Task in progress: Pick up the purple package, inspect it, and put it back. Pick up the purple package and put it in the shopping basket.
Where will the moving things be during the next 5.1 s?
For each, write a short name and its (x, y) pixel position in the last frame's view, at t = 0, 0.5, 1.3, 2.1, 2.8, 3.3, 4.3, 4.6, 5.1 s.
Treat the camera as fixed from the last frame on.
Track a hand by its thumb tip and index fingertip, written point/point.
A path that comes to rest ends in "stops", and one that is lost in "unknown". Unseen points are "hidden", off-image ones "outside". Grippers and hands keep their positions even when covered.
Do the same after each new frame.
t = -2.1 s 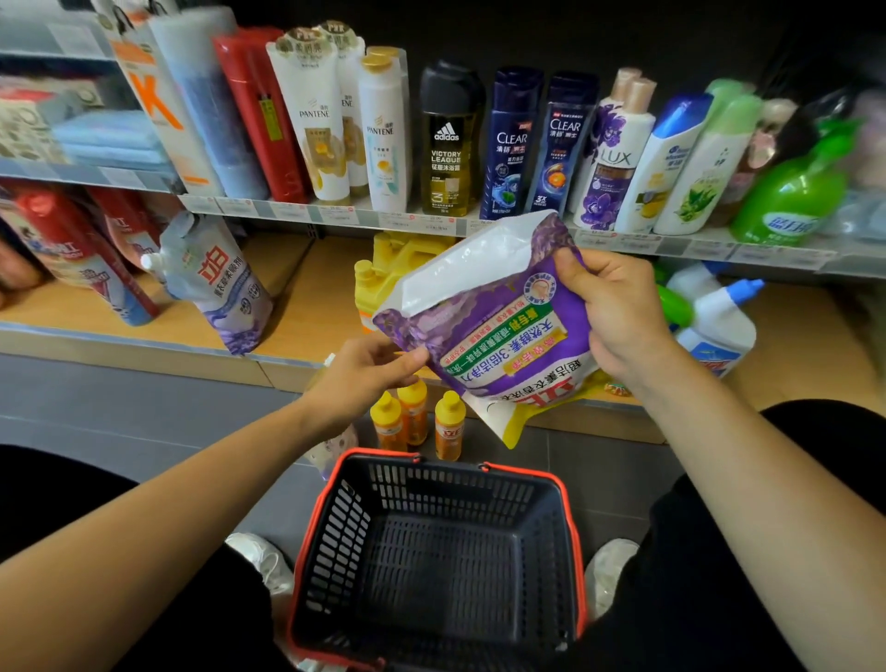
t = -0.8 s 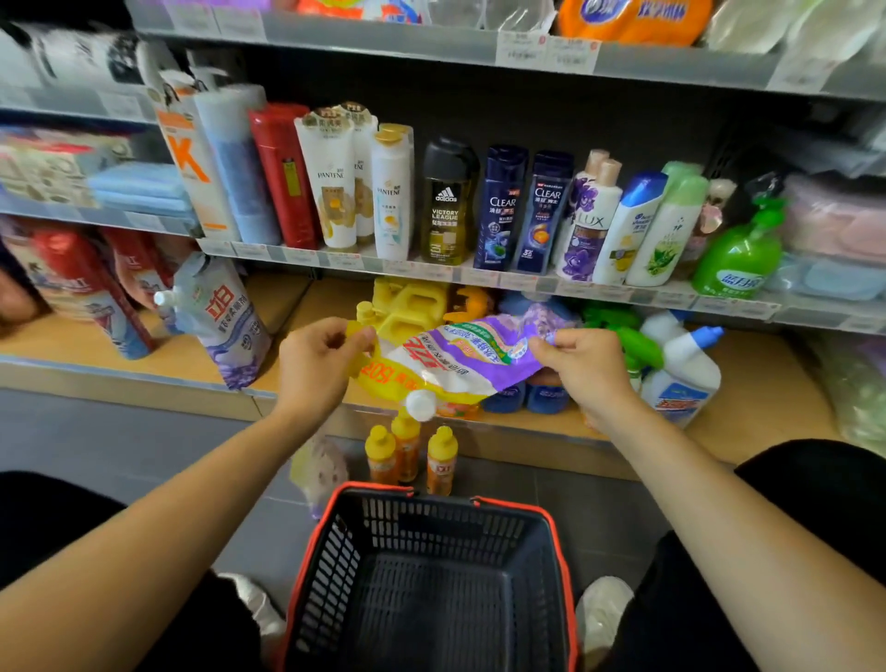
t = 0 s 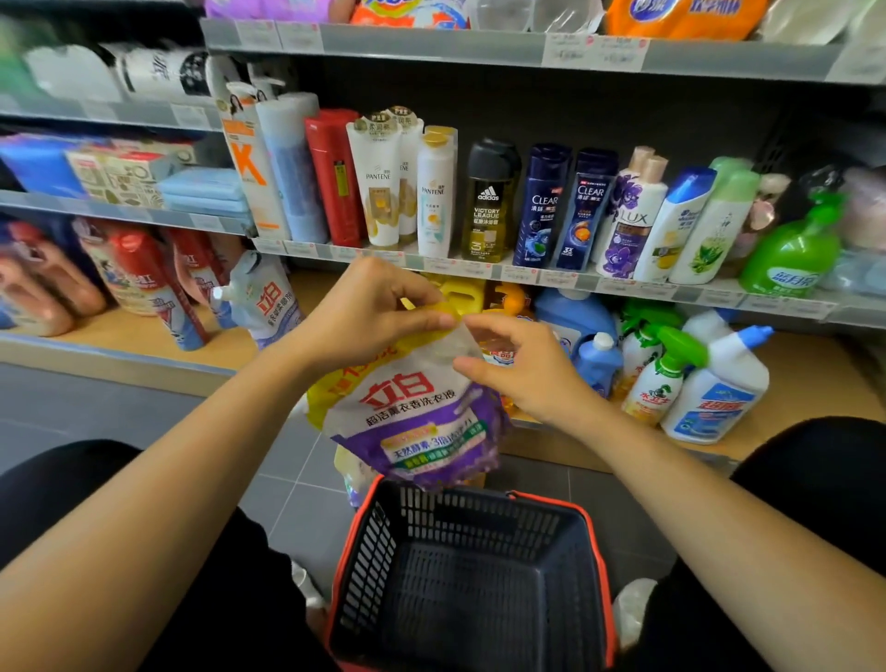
purple and yellow detergent pouch: (413, 413) (435, 401) (362, 315) (330, 324) (338, 322) (358, 304) (346, 268) stops
purple and yellow detergent pouch: (353, 474) (353, 474) (353, 474) (353, 474) (353, 474) (353, 474) (363, 457) (347, 424) (338, 370)
left hand: (452, 318)/(450, 316) (361, 354)/(364, 310) (285, 269)/(293, 274) (294, 300)/(278, 284) (361, 363)/(317, 335) (377, 344)/(338, 315) (350, 398)/(346, 399) (340, 373)/(327, 374) (307, 297)/(288, 316)
right hand: (454, 364)/(451, 323) (455, 316)/(476, 348) (380, 256)/(397, 277) (370, 314)/(374, 315) (432, 349)/(413, 294) (432, 348)/(415, 295) (426, 352)/(414, 294) (411, 350)/(411, 300) (386, 382)/(391, 380)

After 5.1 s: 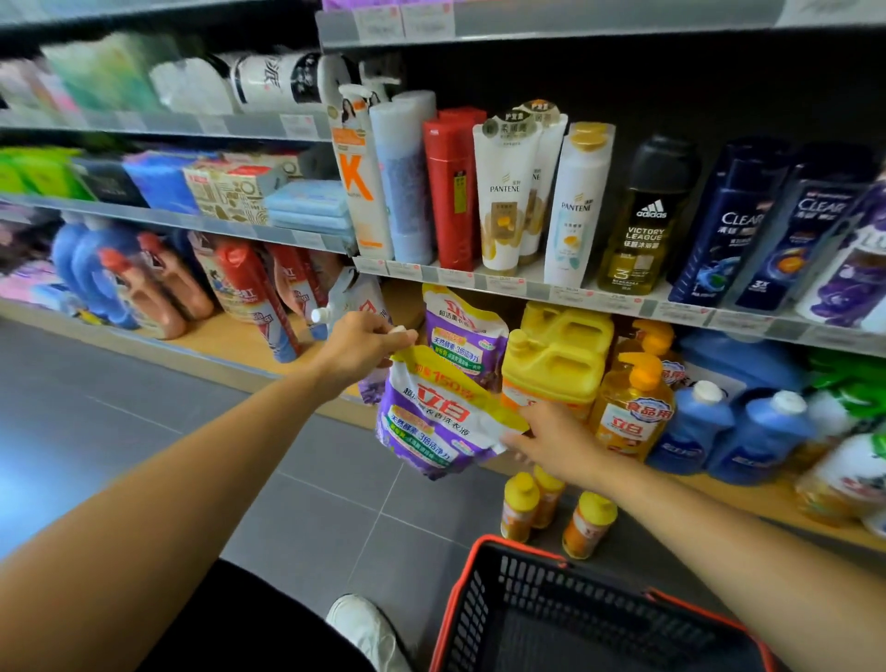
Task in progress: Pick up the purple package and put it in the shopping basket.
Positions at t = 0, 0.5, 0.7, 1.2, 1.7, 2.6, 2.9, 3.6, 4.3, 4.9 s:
purple and yellow detergent pouch: (440, 413) (440, 348) (448, 376) (447, 371) (445, 365) (459, 345) (465, 338) (446, 336) (443, 328) (432, 330)
left hand: (413, 332)/(390, 350) (386, 284)/(383, 301) (394, 318)/(388, 332) (429, 385)/(419, 372) (469, 405)/(416, 358) (473, 399)/(470, 359) (476, 397)/(486, 347) (454, 389)/(463, 360) (478, 369)/(498, 342) (461, 380)/(483, 362)
right hand: (498, 436)/(502, 432) (490, 328)/(513, 336) (487, 352)/(501, 358) (517, 365)/(516, 324) (535, 393)/(528, 323) (535, 395)/(532, 325) (543, 394)/(542, 324) stops

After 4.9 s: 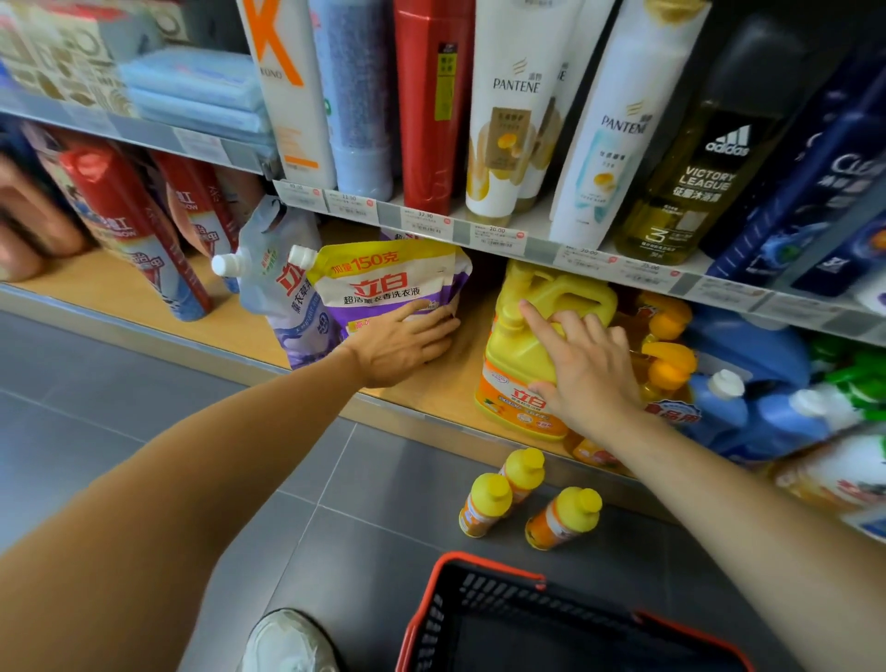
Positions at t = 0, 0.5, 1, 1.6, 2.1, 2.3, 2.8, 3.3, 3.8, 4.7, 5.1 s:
purple and yellow detergent pouch: (388, 291) (397, 309) stops
pale lavender softener pouch: (287, 284) (287, 284) (286, 310) (292, 437) (667, 650) outside outside outside outside outside outside
left hand: (422, 356)/(449, 334) (271, 294)/(230, 285) (252, 262)/(239, 294) (230, 323)/(231, 359) (644, 563)/(568, 530) (709, 587)/(686, 494) (819, 543)/(798, 514) (836, 504)/(871, 492) outside/(865, 510) outside outside/(874, 507)
right hand: (530, 386)/(532, 297) (519, 384)/(533, 295) (519, 384)/(531, 294) (471, 392)/(476, 297) (675, 510)/(662, 504) (786, 580)/(815, 613) (878, 575)/outside outside outside outside outside

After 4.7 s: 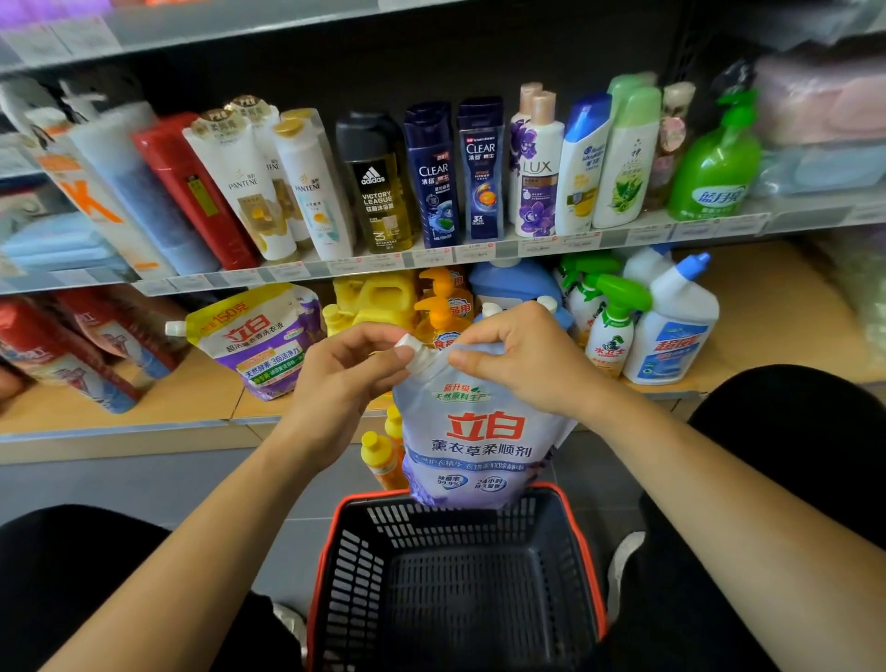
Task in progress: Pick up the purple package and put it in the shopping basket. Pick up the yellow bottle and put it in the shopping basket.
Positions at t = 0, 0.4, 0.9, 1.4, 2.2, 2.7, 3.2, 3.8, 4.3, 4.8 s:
pale lavender softener pouch: (479, 430) (479, 430) (480, 435) (480, 434) (474, 439) (482, 420) (489, 437) (458, 597) (455, 596) (436, 576)
left hand: (409, 355)/(411, 341) (408, 341)/(416, 340) (405, 343)/(416, 335) (393, 368)/(403, 335) (400, 385)/(403, 363) (401, 440)/(389, 395) (379, 468)/(373, 479) (366, 589)/(358, 599) (385, 558)/(388, 558) (364, 458)/(380, 432)
right hand: (453, 352)/(444, 344) (450, 354)/(442, 348) (448, 356)/(442, 353) (446, 357)/(440, 353) (440, 372)/(431, 363) (474, 340)/(462, 323) (522, 372)/(522, 359) (511, 562)/(513, 553) (482, 545)/(485, 539) (437, 446)/(423, 413)

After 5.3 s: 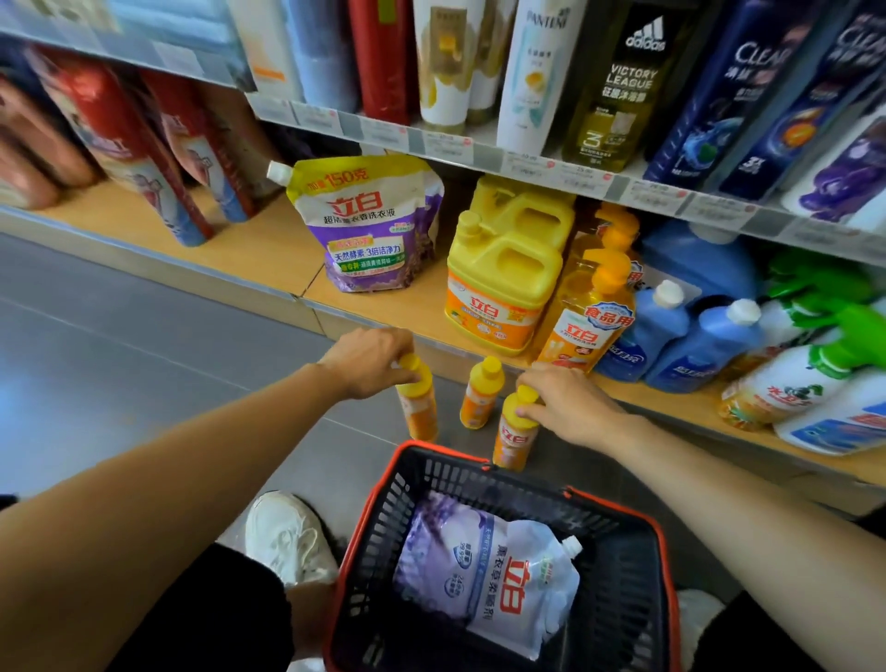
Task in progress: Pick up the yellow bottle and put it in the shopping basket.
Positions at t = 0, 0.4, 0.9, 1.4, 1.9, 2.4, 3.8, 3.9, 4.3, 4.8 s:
small yellow bottle: (417, 398) (323, 330) (301, 271) (365, 243) (408, 257) (407, 262) hidden hidden (435, 210) (435, 210)
small yellow bottle: (516, 428) (433, 304) (389, 244) (413, 203) stops
small yellow bottle: (480, 392) (480, 392) (480, 392) (480, 392) (479, 390) (496, 325) (413, 262) (412, 261) (423, 265) (427, 268)
left hand: (420, 373)/(404, 355) (354, 293)/(330, 278) (338, 228)/(310, 224) (386, 194)/(356, 198) (419, 246)/(396, 218) (410, 317)/(399, 270) (426, 311)/(407, 276) (425, 308)/(403, 275) (435, 312)/(412, 276) (441, 319)/(412, 284)
right hand: (512, 406)/(516, 390) (456, 267)/(469, 259) (404, 211)/(422, 200) (457, 287)/(451, 254) (484, 379)/(480, 352) (514, 286)/(509, 267) (417, 225)/(394, 212) (416, 228)/(393, 208) (480, 287)/(490, 213) (498, 291)/(489, 216)

